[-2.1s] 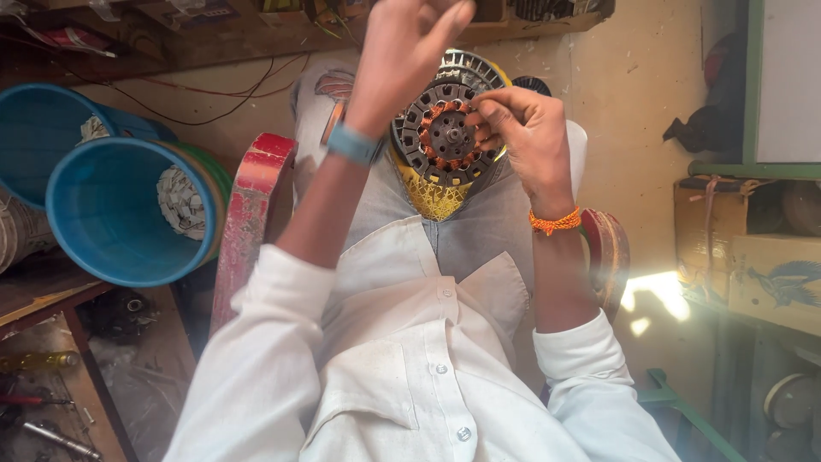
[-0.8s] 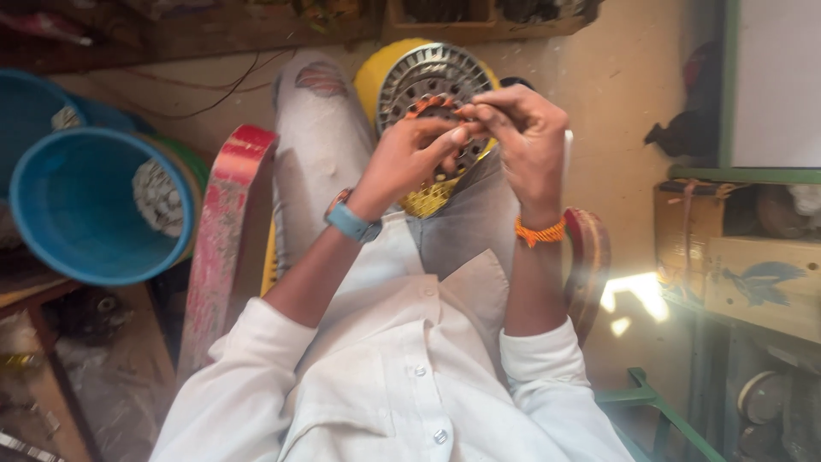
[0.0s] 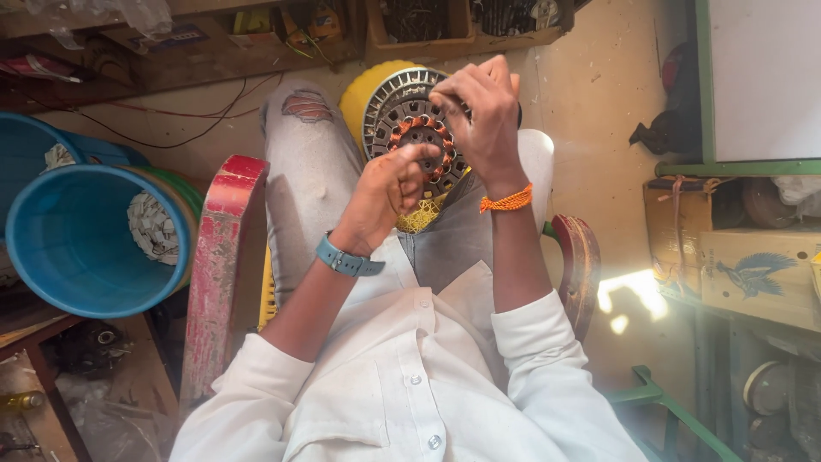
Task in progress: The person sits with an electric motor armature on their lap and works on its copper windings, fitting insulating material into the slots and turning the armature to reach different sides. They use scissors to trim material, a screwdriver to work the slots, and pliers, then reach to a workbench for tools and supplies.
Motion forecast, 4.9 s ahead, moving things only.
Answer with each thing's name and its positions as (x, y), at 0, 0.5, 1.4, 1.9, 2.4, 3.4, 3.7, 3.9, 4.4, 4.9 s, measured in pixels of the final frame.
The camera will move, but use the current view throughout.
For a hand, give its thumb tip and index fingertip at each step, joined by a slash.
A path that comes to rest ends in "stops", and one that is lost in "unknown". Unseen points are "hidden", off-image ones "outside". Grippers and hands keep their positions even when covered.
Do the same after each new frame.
motor armature with copper windings: (421, 146) (421, 146) (421, 146) (420, 152) (423, 130) (429, 125) (429, 124) (429, 122) (472, 109) (472, 152)
strip of yellow-brown tape: hidden hidden hidden hidden hidden hidden (432, 181) (432, 180) (462, 155) (478, 175)
left hand: (411, 146)/(441, 153) (423, 164)/(437, 158) (397, 162)/(395, 144) (376, 204)/(398, 167) (390, 175)/(406, 137) (398, 180)/(410, 137) (389, 173)/(392, 74) (395, 169)/(392, 61) (411, 176)/(410, 69) (437, 162)/(460, 125)
right hand: (432, 104)/(443, 105) (430, 139)/(436, 135) (455, 128)/(463, 132) (438, 220)/(453, 196) (439, 180)/(443, 151) (425, 196)/(450, 77) (436, 201)/(436, 81) (432, 195)/(439, 89) (462, 167)/(510, 82) (492, 184)/(510, 92)

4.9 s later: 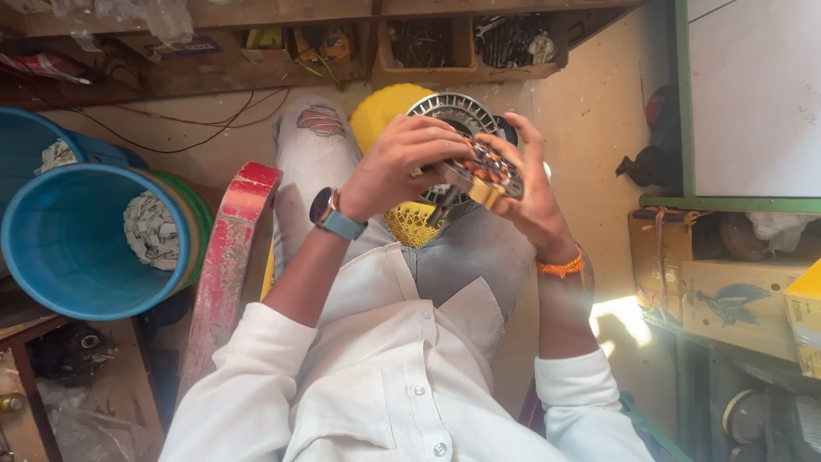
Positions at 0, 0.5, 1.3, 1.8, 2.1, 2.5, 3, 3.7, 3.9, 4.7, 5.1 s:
motor armature with copper windings: (480, 172) (453, 147) (453, 164) (458, 171) (454, 158) (453, 157) (451, 154) (445, 146) stops
strip of yellow-brown tape: (485, 194) (476, 145) (471, 173) (465, 198) (466, 193) (518, 233) outside outside outside outside hidden
green-handled screwdriver: hidden hidden hidden hidden hidden hidden outside outside (592, 64) (561, 144) (574, 146)
left hand: (445, 180)/(470, 146) (438, 163)/(444, 131) (459, 174)/(474, 137) (457, 181)/(470, 150) (454, 169)/(468, 133) (452, 172)/(459, 129) (446, 172)/(455, 135) (418, 157)/(427, 111) (398, 164)/(384, 92) unknown
right hand: (500, 203)/(516, 118) (474, 169)/(491, 125) (468, 184)/(484, 172) (461, 216)/(479, 216) (471, 222)/(486, 224) (511, 252)/(524, 250) outside outside (570, 69)/(582, 57) (542, 117)/(554, 105) (554, 152)/(557, 147)

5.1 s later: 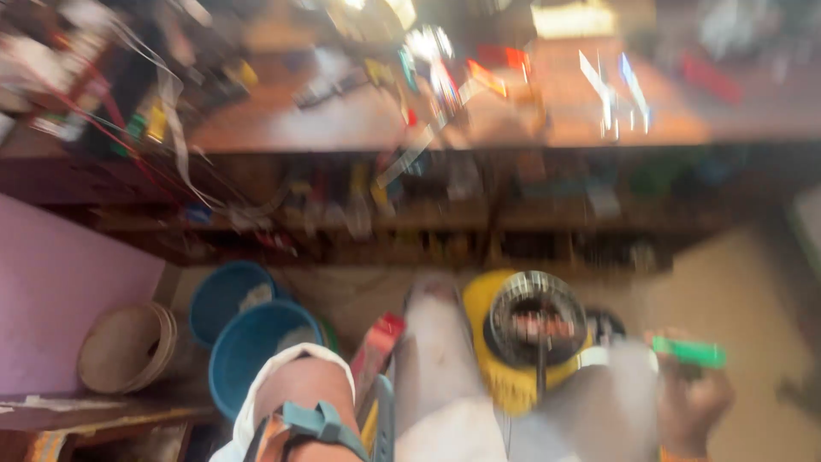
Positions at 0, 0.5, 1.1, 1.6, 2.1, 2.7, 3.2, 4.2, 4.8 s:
motor armature with copper windings: (541, 329) (541, 329) (551, 334) (547, 320) (549, 318) (549, 315) (549, 318) (549, 342) (549, 344)
green-handled screwdriver: (680, 350) (646, 391) (612, 383) (604, 337) (600, 325) (607, 308) (613, 322) (665, 380) (600, 393)
right hand: (659, 354)/(664, 350) (629, 391)/(645, 380) (603, 382)/(628, 361) (595, 339)/(613, 325) (589, 326)/(605, 310) (591, 316)/(598, 300) (598, 327)/(600, 310) (650, 384)/(663, 370) (583, 387)/(590, 380)

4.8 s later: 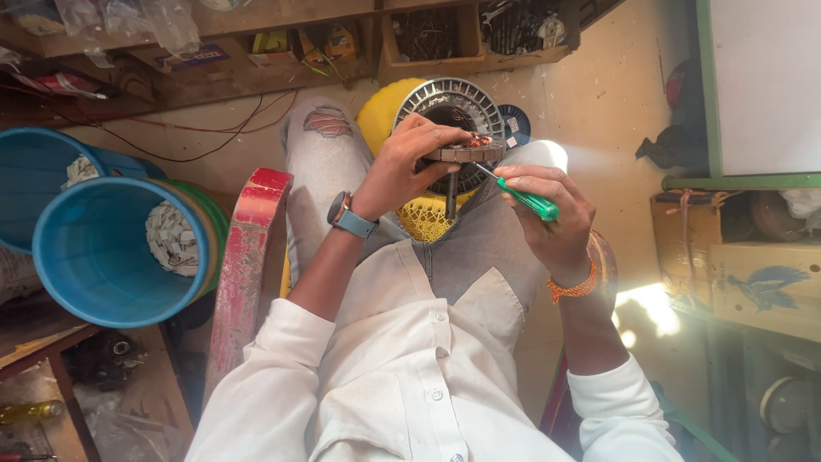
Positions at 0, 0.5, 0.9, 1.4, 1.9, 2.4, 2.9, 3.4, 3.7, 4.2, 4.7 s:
motor armature with copper windings: (462, 151) (460, 153) (463, 157) (459, 152) (455, 153) (455, 155) (459, 150) (454, 155) (453, 149) (450, 137) (450, 137)
green-handled screwdriver: (523, 196) (505, 186) (520, 202) (544, 193) (535, 182) (500, 218) (602, 45) outside outside outside outside
left hand: (456, 174)/(468, 133) (461, 175)/(471, 135) (460, 174)/(472, 140) (458, 169)/(466, 135) (453, 172)/(463, 137) (452, 173)/(460, 140) (454, 168)/(473, 136) (435, 171)/(462, 138) (435, 178)/(443, 114) (333, 71)/(371, 76) (332, 52)/(369, 65)
right hand: (502, 192)/(512, 184) (485, 182)/(490, 167) (487, 188)/(493, 176) (521, 191)/(524, 172) (516, 182)/(513, 162) (482, 201)/(491, 185) (586, 61)/(592, 33) outside (551, 90)/(546, 89) (489, 125)/(484, 110) (531, 83)/(530, 75)

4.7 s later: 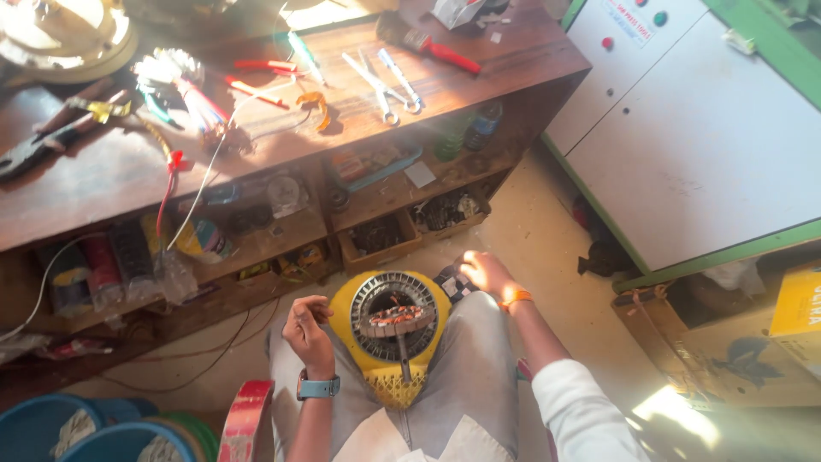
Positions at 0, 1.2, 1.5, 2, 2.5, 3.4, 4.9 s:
small white insulation paper piece: hidden (515, 92) (508, 176) (522, 260) (491, 221) (419, 294) hidden
left hand: (294, 289)/(324, 287) (282, 141)/(263, 111) (287, 132)/(261, 101) (380, 277)/(380, 266) (354, 328)/(354, 323) (399, 324)/(391, 296) outside
right hand: (452, 261)/(450, 254) (518, 102)/(511, 80) (518, 177)/(515, 168) (527, 264)/(529, 248) (492, 222)/(494, 221) (423, 297)/(425, 292) unknown

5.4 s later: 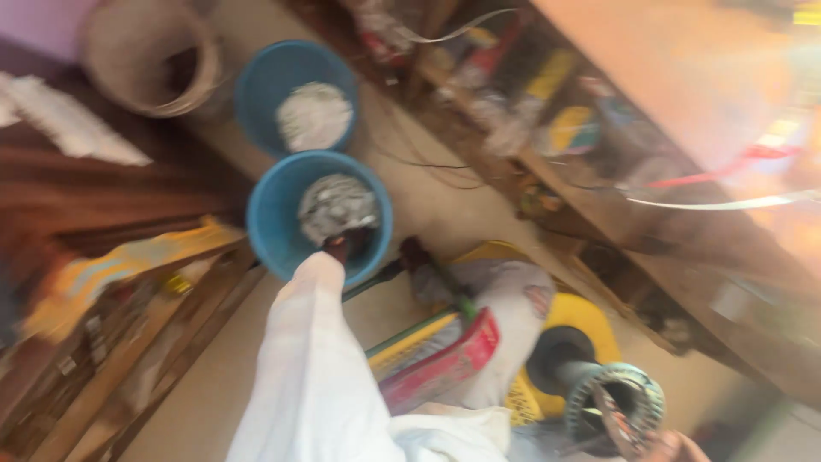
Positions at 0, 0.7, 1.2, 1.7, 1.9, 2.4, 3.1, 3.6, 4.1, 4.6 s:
metal scissors: outside outside outside outside outside outside (639, 435) (618, 436) outside outside
small white insulation paper piece: hidden hidden hidden (351, 207) (351, 200) (425, 211) (616, 447) (586, 423) (635, 444) outside
left hand: (376, 238)/(370, 236) (391, 208)/(376, 206) (369, 211)/(351, 209) (375, 198)/(364, 182) (370, 193)/(363, 182) (431, 214)/(431, 207) (616, 449)/(616, 438) (601, 449)/(602, 442) (635, 461)/(661, 454) (667, 458)/(668, 452)
right hand: (670, 415)/(676, 413) (631, 404)/(637, 397) (716, 428)/(702, 411) outside outside outside (589, 414)/(598, 391) (571, 411)/(585, 407) (625, 444)/(635, 438) outside

